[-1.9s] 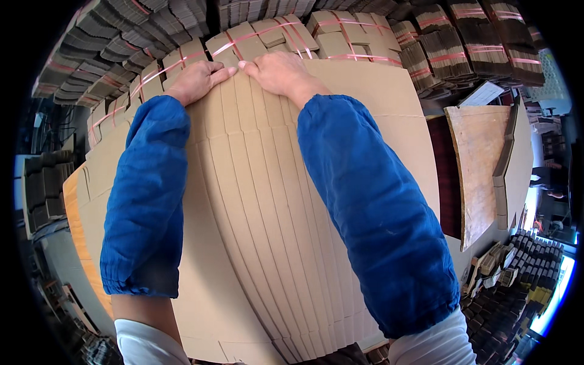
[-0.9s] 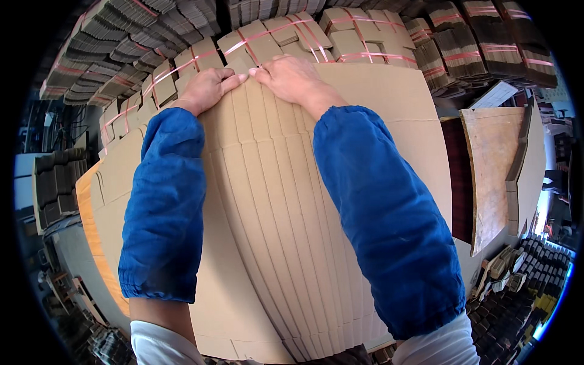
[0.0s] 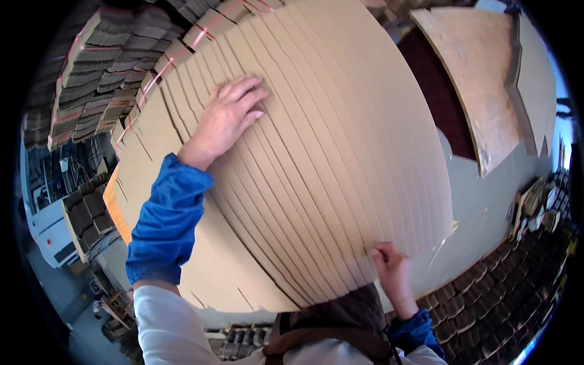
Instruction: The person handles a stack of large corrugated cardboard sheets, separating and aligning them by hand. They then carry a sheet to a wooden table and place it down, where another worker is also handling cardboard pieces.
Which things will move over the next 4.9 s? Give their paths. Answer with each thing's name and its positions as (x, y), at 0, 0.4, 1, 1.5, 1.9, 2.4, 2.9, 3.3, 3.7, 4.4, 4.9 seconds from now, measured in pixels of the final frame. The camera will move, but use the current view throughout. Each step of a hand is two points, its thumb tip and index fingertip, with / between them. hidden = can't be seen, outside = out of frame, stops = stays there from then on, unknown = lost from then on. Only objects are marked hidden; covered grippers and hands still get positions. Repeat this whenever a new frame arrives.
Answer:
fanned stack of large cardboard sheets: (324, 151) (338, 171) (329, 158) (329, 155) (330, 149) (330, 153) (336, 175) (338, 176) (331, 166) (323, 164) (321, 163)
left hand: (252, 108)/(259, 86) (261, 108)/(267, 85) (222, 70)/(234, 56) (226, 71)/(231, 65) (232, 69)/(231, 59) (240, 67)/(244, 58) (311, 234)/(320, 225) (319, 234)/(324, 224) (320, 235)/(324, 225) (321, 238)/(325, 228) unknown
right hand: (375, 249)/(377, 248) (353, 259)/(357, 259) (342, 271)/(346, 268) (345, 270)/(348, 270) (346, 271)/(347, 270) (344, 271)/(347, 270) (344, 268)/(347, 269) (344, 264)/(351, 264) (348, 258)/(355, 259) stops

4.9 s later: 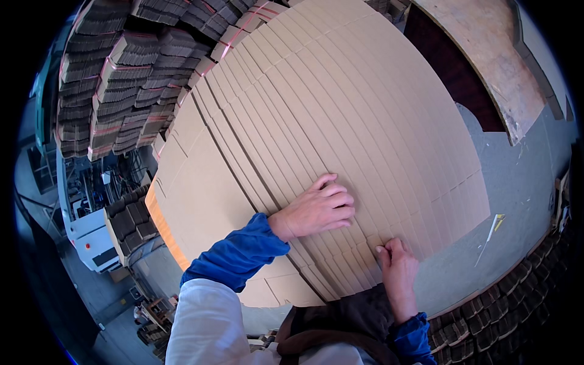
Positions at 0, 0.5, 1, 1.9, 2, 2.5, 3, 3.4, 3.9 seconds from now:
fanned stack of large cardboard sheets: (347, 151) (356, 152) (354, 141) (351, 141) (357, 149) (357, 162) (343, 145) (341, 144) (346, 147)
right hand: (381, 248)/(389, 251) (374, 257)/(380, 256) (369, 255)/(374, 255) (373, 252)/(378, 254) (374, 253)/(380, 253) (362, 226)/(371, 202) (361, 226)/(372, 200) unknown

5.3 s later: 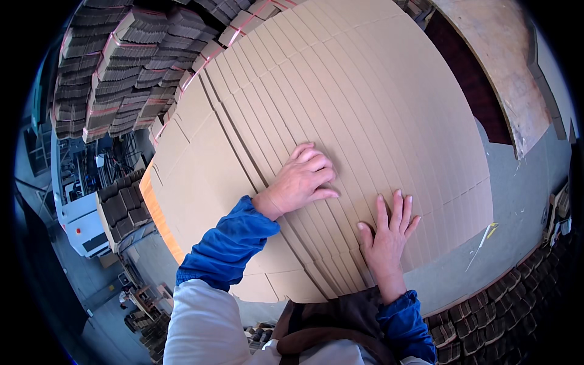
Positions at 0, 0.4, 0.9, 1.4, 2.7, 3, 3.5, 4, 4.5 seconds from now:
fanned stack of large cardboard sheets: (356, 141) (357, 149) (360, 154) (356, 144) (361, 163) (363, 160) (361, 159) (357, 155) (357, 156)
left hand: (334, 198)/(327, 182) (332, 198)/(326, 180) (329, 196)/(324, 181) (331, 199)/(325, 181) (345, 268)/(348, 257) stops

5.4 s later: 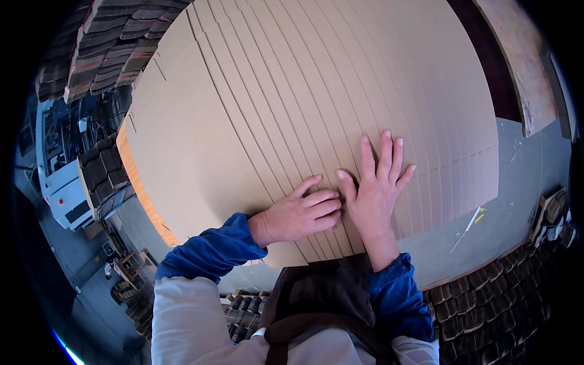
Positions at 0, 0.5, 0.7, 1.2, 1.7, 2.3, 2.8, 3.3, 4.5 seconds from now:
fanned stack of large cardboard sheets: (360, 109) (351, 92) (345, 82) (339, 81) (342, 88) (341, 93) (340, 110) (337, 113) (335, 115)
left hand: (327, 223)/(335, 215) (333, 228)/(339, 214) (320, 208)/(323, 192) (299, 166)/(300, 145) (294, 167)/(297, 145) (293, 166)/(293, 144) (292, 184)/(293, 167) (290, 186)/(290, 171) (283, 195)/(282, 183)
right hand: (342, 172)/(365, 139) (319, 154)/(341, 111) (323, 155)/(343, 112) (322, 156)/(345, 114) (321, 155)/(343, 114) (307, 166)/(326, 124) (312, 164)/(325, 124) (312, 163)/(326, 123) unknown

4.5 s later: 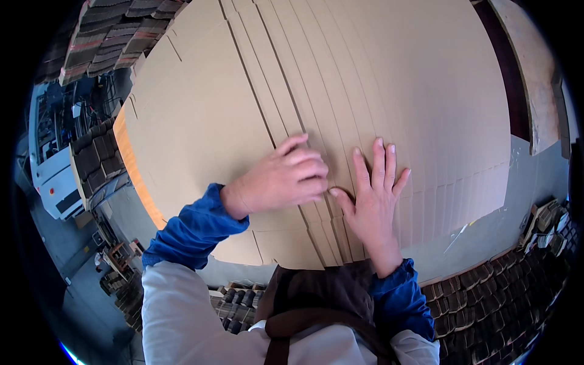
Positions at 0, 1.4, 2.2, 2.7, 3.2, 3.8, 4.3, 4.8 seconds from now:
fanned stack of large cardboard sheets: (379, 119) (375, 98) (383, 114) (403, 115) (404, 139) (390, 117) (380, 139) (378, 120)
left hand: (317, 196)/(319, 184) (318, 208)/(315, 198) (316, 204)/(318, 191) (309, 216)/(307, 189) (298, 217)/(293, 177) (288, 213)/(281, 171) (286, 214)/(279, 173) (282, 211)/(277, 172)

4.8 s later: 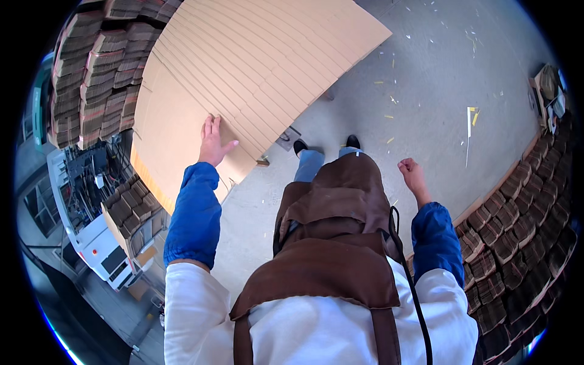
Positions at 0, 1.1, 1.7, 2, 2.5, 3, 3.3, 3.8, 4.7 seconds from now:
fanned stack of large cardboard sheets: (260, 55) (261, 56) (245, 45) (237, 41) (229, 42) (227, 43) (227, 43) (227, 45) (237, 57)
left hand: (235, 142)/(218, 115) (250, 138)/(232, 111) (239, 139)/(228, 114) (198, 101)/(194, 88) (162, 53)/(158, 50) (158, 51)/(157, 50) stops
right hand: (399, 163)/(402, 162) (335, 168)/(343, 163) (261, 143)/(265, 138) (267, 147)/(271, 143) (271, 156)/(276, 152) (269, 155)/(270, 153) (270, 155)/(271, 152) (270, 154)/(272, 152) (263, 151)/(266, 149)

